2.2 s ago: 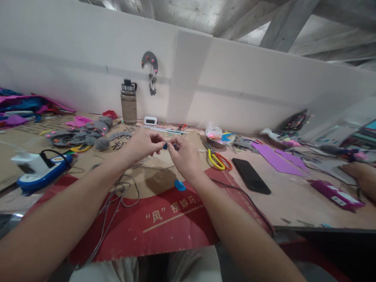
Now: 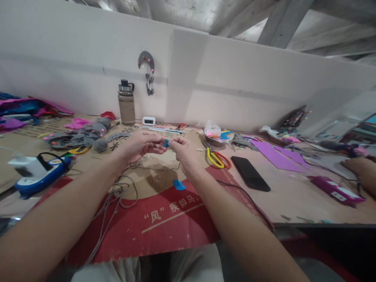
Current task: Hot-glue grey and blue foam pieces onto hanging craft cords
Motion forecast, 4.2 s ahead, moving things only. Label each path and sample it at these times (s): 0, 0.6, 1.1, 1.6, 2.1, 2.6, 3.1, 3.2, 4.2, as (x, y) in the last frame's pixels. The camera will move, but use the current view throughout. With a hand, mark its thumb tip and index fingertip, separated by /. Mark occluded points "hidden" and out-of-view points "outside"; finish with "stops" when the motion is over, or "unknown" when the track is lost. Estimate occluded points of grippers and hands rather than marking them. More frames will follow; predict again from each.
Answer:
small blue and grey foam piece on grey cord: (166, 143) (163, 146) (150, 129) (141, 120) (143, 121) (145, 124) stops
blue hot glue gun: hidden hidden (190, 147) (190, 147) (182, 148) (183, 121) (173, 126) (172, 126) (168, 128)
left hand: (165, 139)/(165, 142) (167, 143)/(164, 146) (150, 127)/(150, 129) (139, 119)/(138, 120) (141, 120)/(140, 121) (144, 123)/(143, 126) (145, 123)/(144, 126) stops
right hand: (170, 143)/(170, 144) (166, 145)/(166, 144) (167, 143)/(163, 147) (159, 155)/(155, 163) (185, 155)/(188, 155) (181, 140)/(181, 132) (172, 143)/(172, 135) (172, 143)/(171, 136) (170, 144)/(170, 140)

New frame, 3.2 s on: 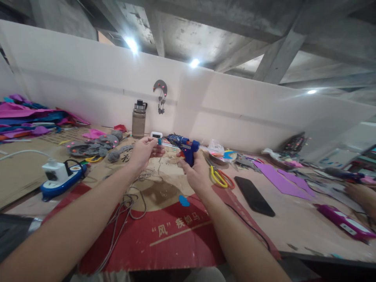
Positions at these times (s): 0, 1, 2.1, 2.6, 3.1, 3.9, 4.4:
small blue and grey foam piece on grey cord: (160, 141) (161, 141) (160, 140) (168, 147) (168, 147) (171, 151) (174, 153)
blue hot glue gun: (186, 145) (182, 147) (191, 148) (194, 157) (199, 170) stops
left hand: (160, 139)/(158, 141) (162, 139)/(160, 140) (159, 140)/(158, 141) (167, 145)/(167, 144) (166, 146)/(166, 146) (170, 149)/(172, 148) (172, 150)/(176, 150)
right hand: (183, 159)/(182, 152) (181, 160)/(181, 156) (187, 157)/(189, 154) (179, 153)/(185, 152) (172, 148)/(173, 150) (176, 147)/(176, 150) (179, 148)/(177, 151)

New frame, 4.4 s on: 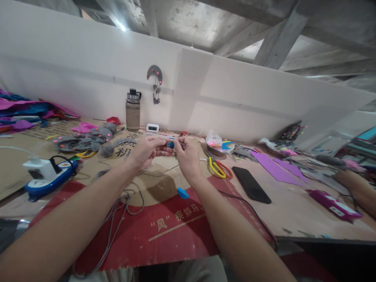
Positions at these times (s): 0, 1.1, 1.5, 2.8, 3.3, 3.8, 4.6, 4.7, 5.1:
small blue and grey foam piece on grey cord: (170, 145) (166, 145) (161, 138) (154, 130) (153, 131) stops
blue hot glue gun: (198, 163) (198, 163) (198, 163) hidden (180, 136) (177, 138) stops
left hand: (169, 142)/(173, 142) (166, 144)/(166, 146) (161, 135)/(160, 136) (153, 128)/(151, 130) (151, 128)/(150, 131) (153, 129)/(151, 131) (155, 130)/(153, 132) stops
right hand: (176, 140)/(174, 143) (170, 148)/(170, 150) (171, 147)/(169, 151) unknown

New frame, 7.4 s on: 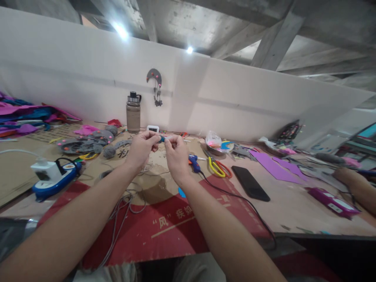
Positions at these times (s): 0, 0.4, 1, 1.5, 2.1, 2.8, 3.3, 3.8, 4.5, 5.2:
small blue and grey foam piece on grey cord: (162, 139) (163, 140) (166, 142) (169, 144) (167, 148) (161, 143) (151, 131) (150, 128) (151, 131) (154, 133)
blue hot glue gun: (193, 161) (193, 161) (193, 161) (193, 161) (193, 161) (193, 161) (193, 161) (184, 158) (176, 137) (173, 139)
left hand: (161, 138)/(160, 138) (163, 139)/(162, 138) (159, 138)/(167, 141) (169, 145)/(171, 143) (166, 142)/(168, 148) (161, 142)/(162, 143) (151, 129)/(150, 130) (151, 128)/(150, 129) (152, 130)/(150, 132) (154, 132)/(154, 133)
right hand: (168, 139)/(168, 142) (168, 139)/(165, 139) (172, 141)/(170, 144) (174, 145)/(173, 147) (172, 147)/(171, 148) (171, 146)/(169, 144) (160, 153)/(157, 160) (187, 163)/(188, 164) (174, 150)/(173, 145) (172, 152)/(170, 148)

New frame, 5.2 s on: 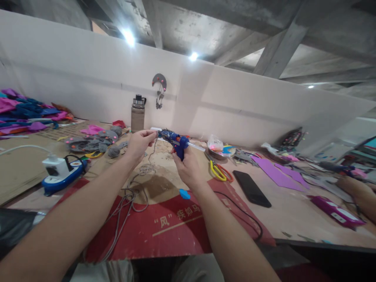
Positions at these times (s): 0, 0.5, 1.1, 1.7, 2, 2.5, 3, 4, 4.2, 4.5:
small blue and grey foam piece on grey cord: (158, 134) (158, 134) (158, 134) (156, 133) (158, 133) (168, 139) (169, 140) (169, 144) stops
blue hot glue gun: (177, 140) (177, 141) (177, 141) (180, 139) (187, 149) (196, 163) (196, 163) (196, 163) (196, 163) hidden
left hand: (159, 133)/(158, 135) (158, 133)/(158, 135) (158, 133)/(158, 135) (156, 132)/(155, 133) (157, 133)/(158, 134) (164, 140)/(167, 139) (167, 140)/(169, 139) (169, 142)/(170, 144) (169, 142)/(170, 143) (170, 145)/(173, 146)

